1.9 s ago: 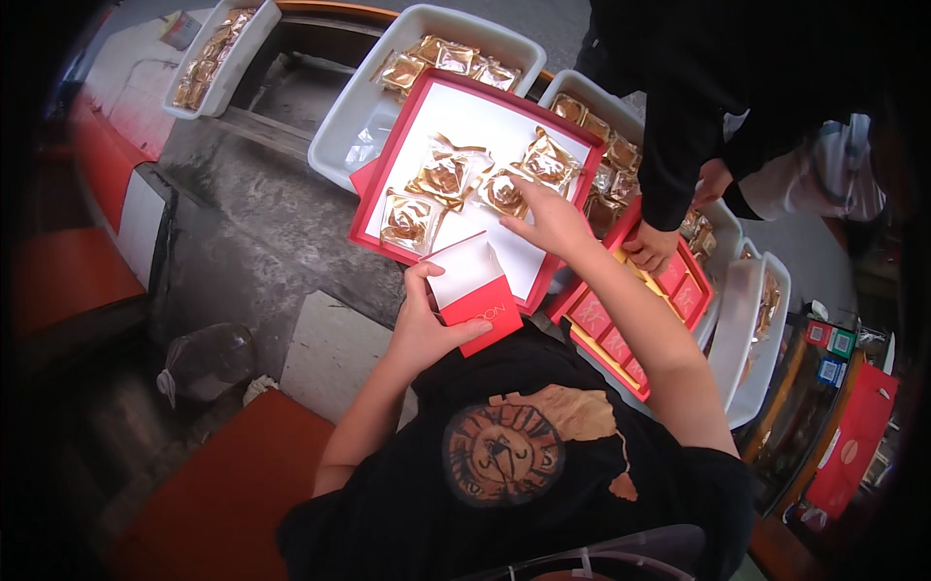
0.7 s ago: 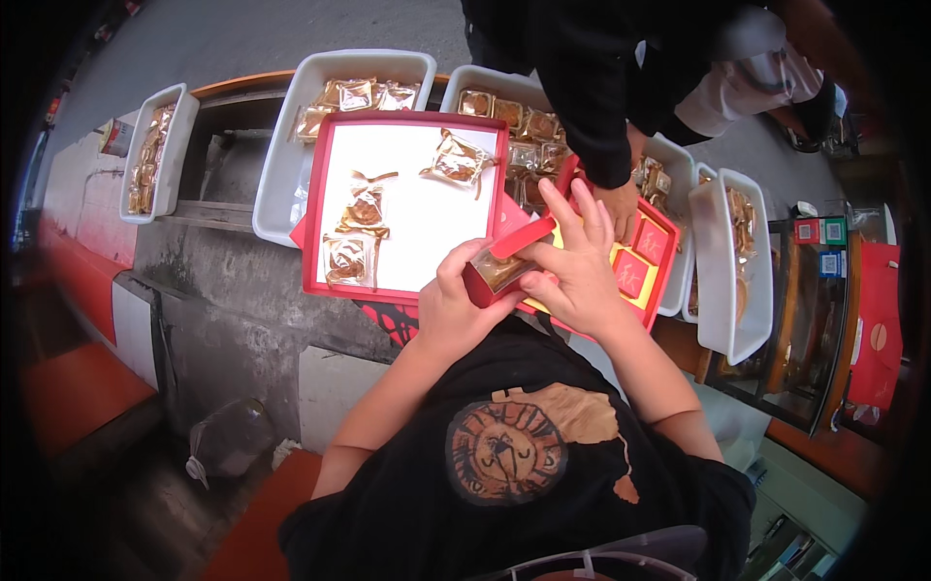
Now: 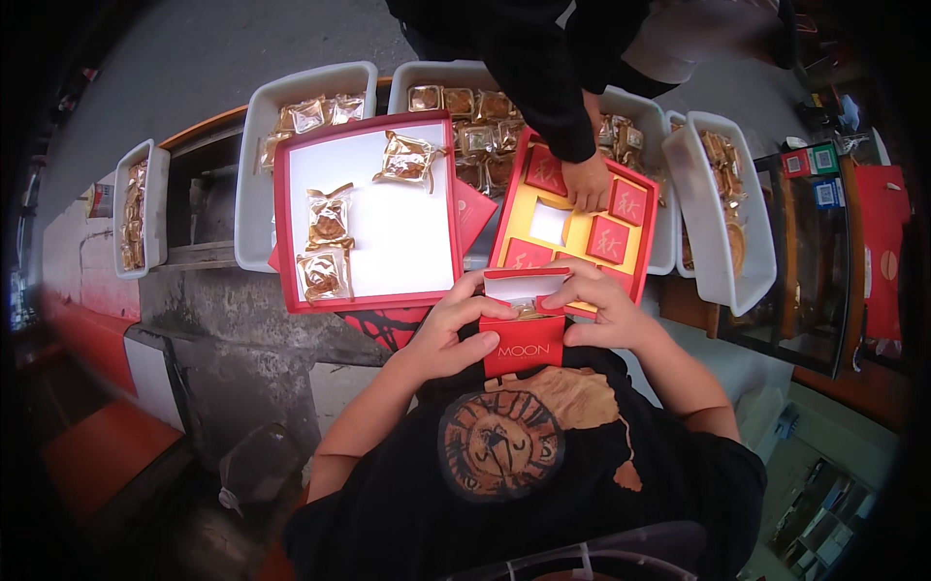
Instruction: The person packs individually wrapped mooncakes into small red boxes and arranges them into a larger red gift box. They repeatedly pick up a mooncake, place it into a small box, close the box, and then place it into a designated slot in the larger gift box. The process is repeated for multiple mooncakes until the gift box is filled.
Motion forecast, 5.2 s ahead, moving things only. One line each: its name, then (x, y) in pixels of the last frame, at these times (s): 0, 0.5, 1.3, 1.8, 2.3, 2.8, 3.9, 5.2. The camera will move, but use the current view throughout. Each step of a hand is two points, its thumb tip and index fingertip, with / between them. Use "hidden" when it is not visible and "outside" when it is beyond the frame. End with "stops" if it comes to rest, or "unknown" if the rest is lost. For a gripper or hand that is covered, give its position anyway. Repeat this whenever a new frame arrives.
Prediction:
small red mooncake box: (522, 331) (529, 330) (536, 331) (534, 320) (514, 268) (561, 258) (545, 228) (547, 222)
left hand: (502, 343)/(509, 317) (499, 309)/(498, 293) (502, 341)/(512, 317) (486, 312)/(489, 304) (481, 231)/(535, 234) (516, 288)/(508, 264) (537, 286)/(528, 253) (492, 288)/(488, 273)
right hand: (556, 331)/(551, 308) (554, 310)/(551, 303) (559, 310)/(559, 307) (590, 341)/(546, 273) (524, 314)/(542, 211) (568, 293)/(574, 233) (556, 255)/(551, 212) (556, 258)/(554, 225)

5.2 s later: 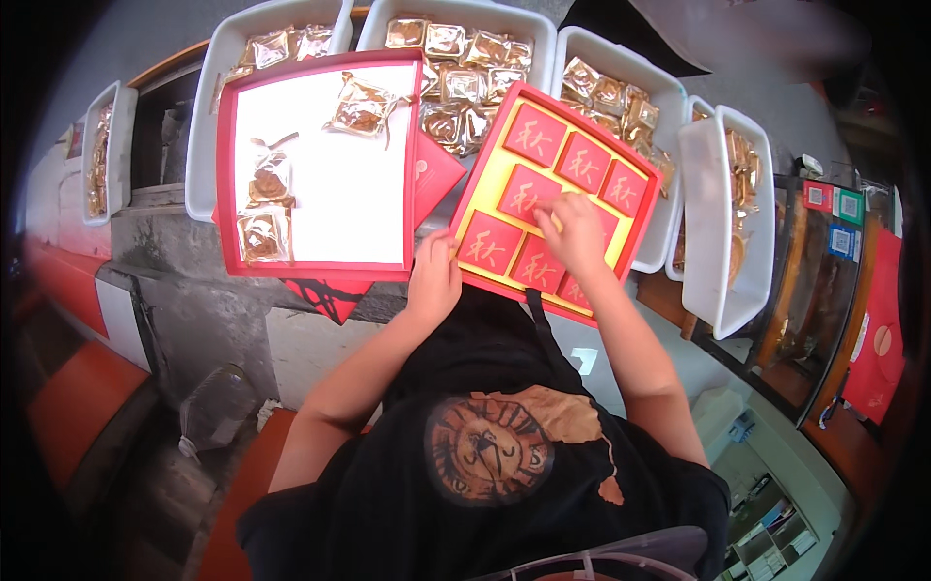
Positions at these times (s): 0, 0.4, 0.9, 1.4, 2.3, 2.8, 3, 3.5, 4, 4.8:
small red mooncake box: (489, 243) (489, 243) (476, 251) (494, 252) (391, 436) (328, 419) (305, 415) (256, 387) (199, 336) (233, 331)
gold-wrapped mooncake: (362, 107) (362, 107) (362, 107) (362, 107) (362, 107) (362, 107) (362, 107) (362, 107) (362, 107) (352, 124)
left hand: (455, 262)/(452, 245) (450, 250)/(439, 228) (455, 252)/(444, 229) (466, 269)/(448, 240) (462, 354)/(459, 277) (443, 355)/(395, 278) (431, 349)/(386, 281) (400, 363)/(379, 304) (339, 321)/(292, 275) (359, 306)/(316, 250)
right hand: (535, 237)/(539, 200) (485, 266)/(490, 209) (495, 270)/(496, 216) (520, 248)/(513, 216) (492, 331)/(470, 299) (463, 321)/(425, 276) (441, 280)/(411, 234) (440, 249)/(404, 279) (366, 246)/(352, 254) (322, 149)/(339, 110)

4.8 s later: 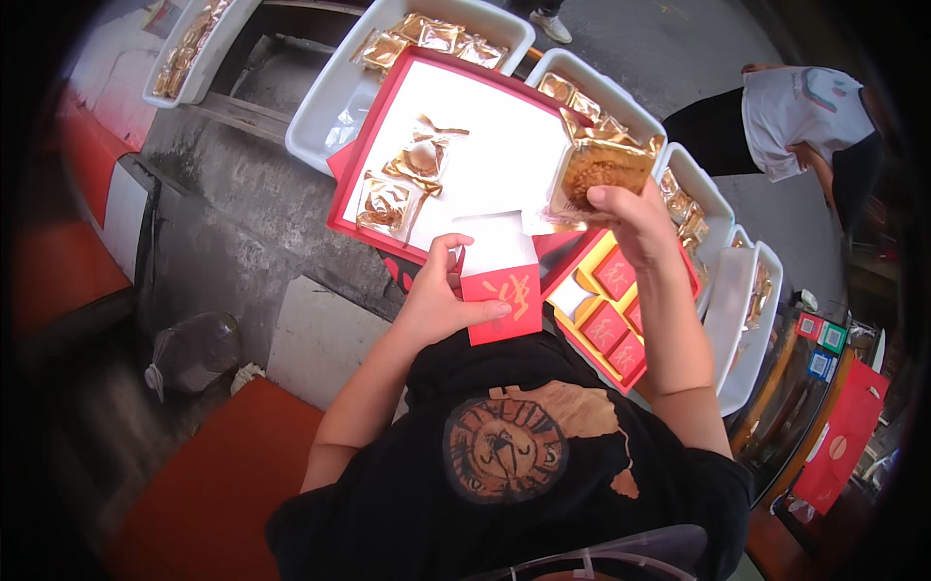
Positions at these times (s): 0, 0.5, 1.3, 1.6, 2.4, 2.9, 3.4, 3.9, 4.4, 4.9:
small red mooncake box: (502, 290) (562, 353) (589, 357) (582, 361) (585, 369) (591, 373) (587, 372) (582, 283) (588, 306) (571, 295)
gold-wrapped mooncake: (599, 177) (617, 289) (596, 339) (593, 346) hidden hidden hidden hidden hidden hidden
left hand: (502, 309)/(468, 245) (558, 374)/(548, 293) (561, 390)/(564, 317) (567, 383)/(578, 338) (566, 352)/(583, 331) (585, 351)/(593, 338) (568, 361)/(576, 352) (571, 303)/(550, 284) (541, 318)/(526, 296) (532, 304)/(521, 282)
right hand: (593, 187)/(576, 154) (611, 310)/(647, 263) (657, 325)/(642, 310) (614, 333)/(610, 316) (610, 372)/(619, 350) (624, 357)/(630, 355) (613, 368)/(615, 362) (606, 325)/(606, 281) (585, 331)/(614, 290) (563, 319)/(584, 289)

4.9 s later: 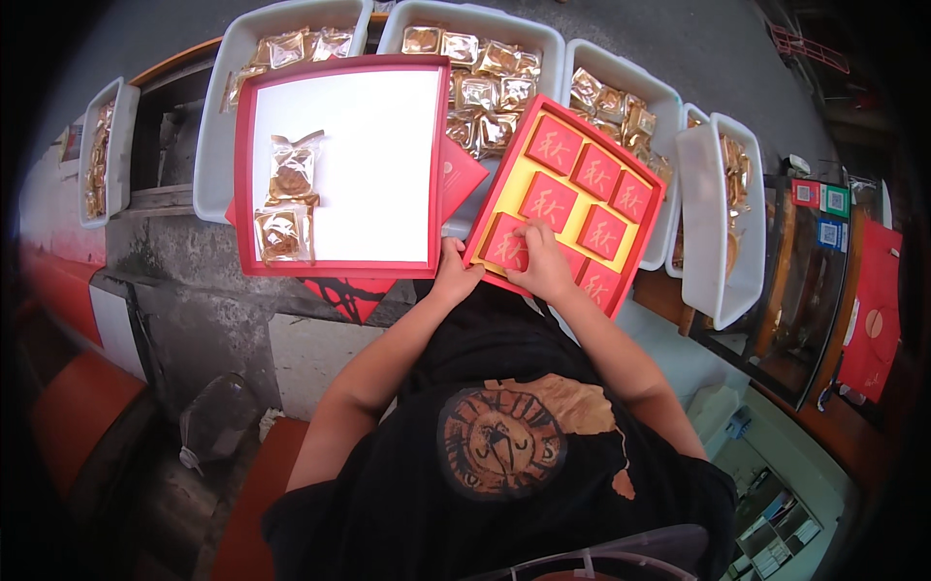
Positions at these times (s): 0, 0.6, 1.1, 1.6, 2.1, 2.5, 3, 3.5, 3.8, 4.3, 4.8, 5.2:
small red mooncake box: (569, 263) (569, 263) (578, 259) (575, 258) (582, 273) (616, 271) (510, 283) (351, 298) (292, 310) (211, 341) (190, 353) (201, 340)
gold-wrapped mooncake: (292, 170) (292, 170) (292, 170) (292, 170) (292, 170) (292, 170) (292, 170) (292, 170) (292, 170) (292, 170) (292, 170) (307, 184)
left hand: (478, 265)/(459, 246) (478, 292)/(454, 252) (504, 281)/(535, 259) (501, 281)/(528, 257) (503, 282)/(530, 257) (556, 303)/(540, 208) (508, 270)/(505, 214) (458, 268)/(407, 205) (425, 294)/(391, 242) (353, 291)/(278, 253) (313, 304)/(240, 291) (307, 308)/(237, 289)
right hand: (509, 271)/(519, 233) (573, 260)/(590, 238) (533, 270)/(565, 246) (540, 266)/(569, 245) (555, 279)/(580, 253) (563, 315)/(572, 260) (517, 267)/(520, 218) (463, 265)/(460, 167) (484, 235)/(447, 238) (400, 286)/(374, 304) (309, 302)/(290, 294) (335, 191)/(306, 167)

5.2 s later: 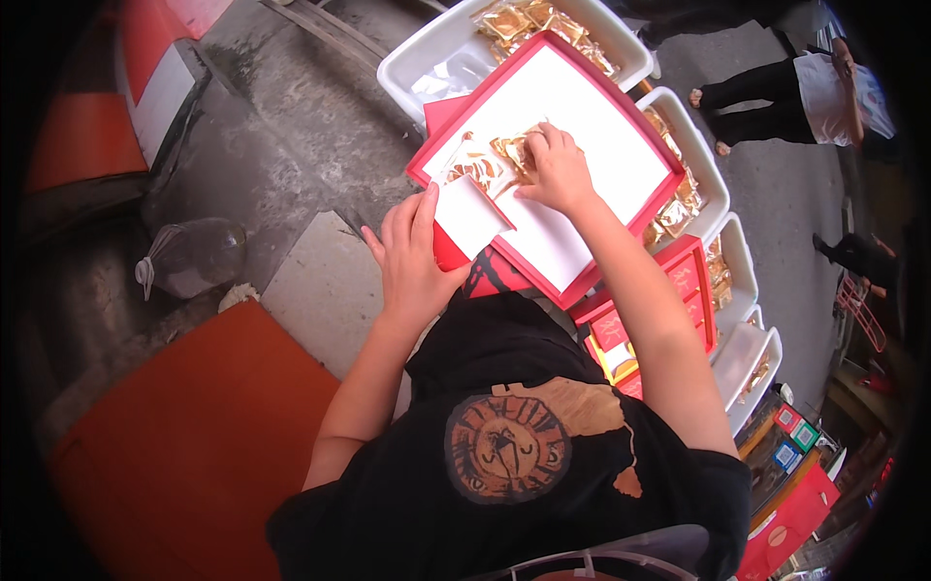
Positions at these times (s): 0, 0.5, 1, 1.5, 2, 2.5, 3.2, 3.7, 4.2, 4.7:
small red mooncake box: (463, 229) (526, 240) (596, 254) (661, 279) (684, 300) (634, 392) (636, 407) (641, 411) (630, 403) (635, 345)
gold-wrapped mooncake: (519, 154) (642, 212) (642, 253) (691, 269) (706, 288) (663, 376) hidden hidden hidden hidden
left hand: (466, 257)/(430, 188) (520, 267)/(521, 188) (593, 273)/(609, 198) (662, 287)/(687, 237) (683, 335)/(689, 238) (618, 392)/(653, 357) (636, 385)/(655, 377) (654, 390)/(664, 380) (628, 380)/(644, 366) (655, 311)/(670, 350)
right hand: (534, 180)/(530, 141) (651, 238)/(662, 193) (641, 281)/(668, 278) (686, 290)/(703, 279) (694, 334)/(720, 295) (668, 390)/(672, 353) (654, 415)/(673, 405) (671, 406)/(678, 403) (655, 410)/(662, 395) (690, 365)/(686, 338)

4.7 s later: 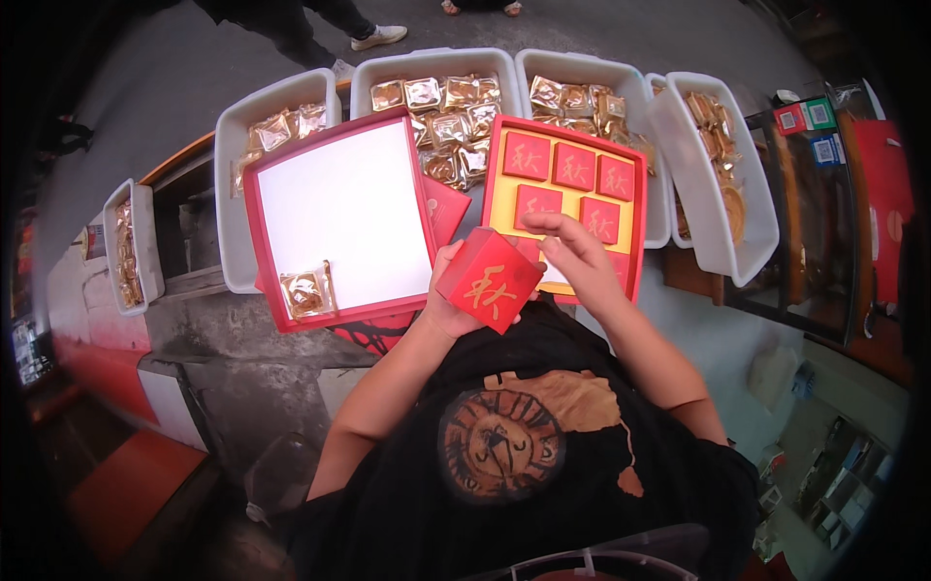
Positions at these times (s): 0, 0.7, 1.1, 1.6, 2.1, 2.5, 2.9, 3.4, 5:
small red mooncake box: (490, 279) (567, 272) stops
left hand: (466, 240)/(525, 246) (522, 301)/(535, 281) (516, 296)/(537, 283) (522, 296)/(553, 281) (519, 294)/(552, 283) (560, 294)/(588, 263) (546, 292)/(574, 268) (550, 295)/(572, 266) (548, 305)/(575, 296)
right hand: (543, 242)/(527, 219) (575, 300)/(578, 245) (567, 291)/(562, 243) (578, 281)/(581, 258) (572, 264)/(579, 258) (609, 272)/(633, 251) (601, 280)/(621, 261) (605, 280)/(624, 259) (587, 280)/(612, 250)

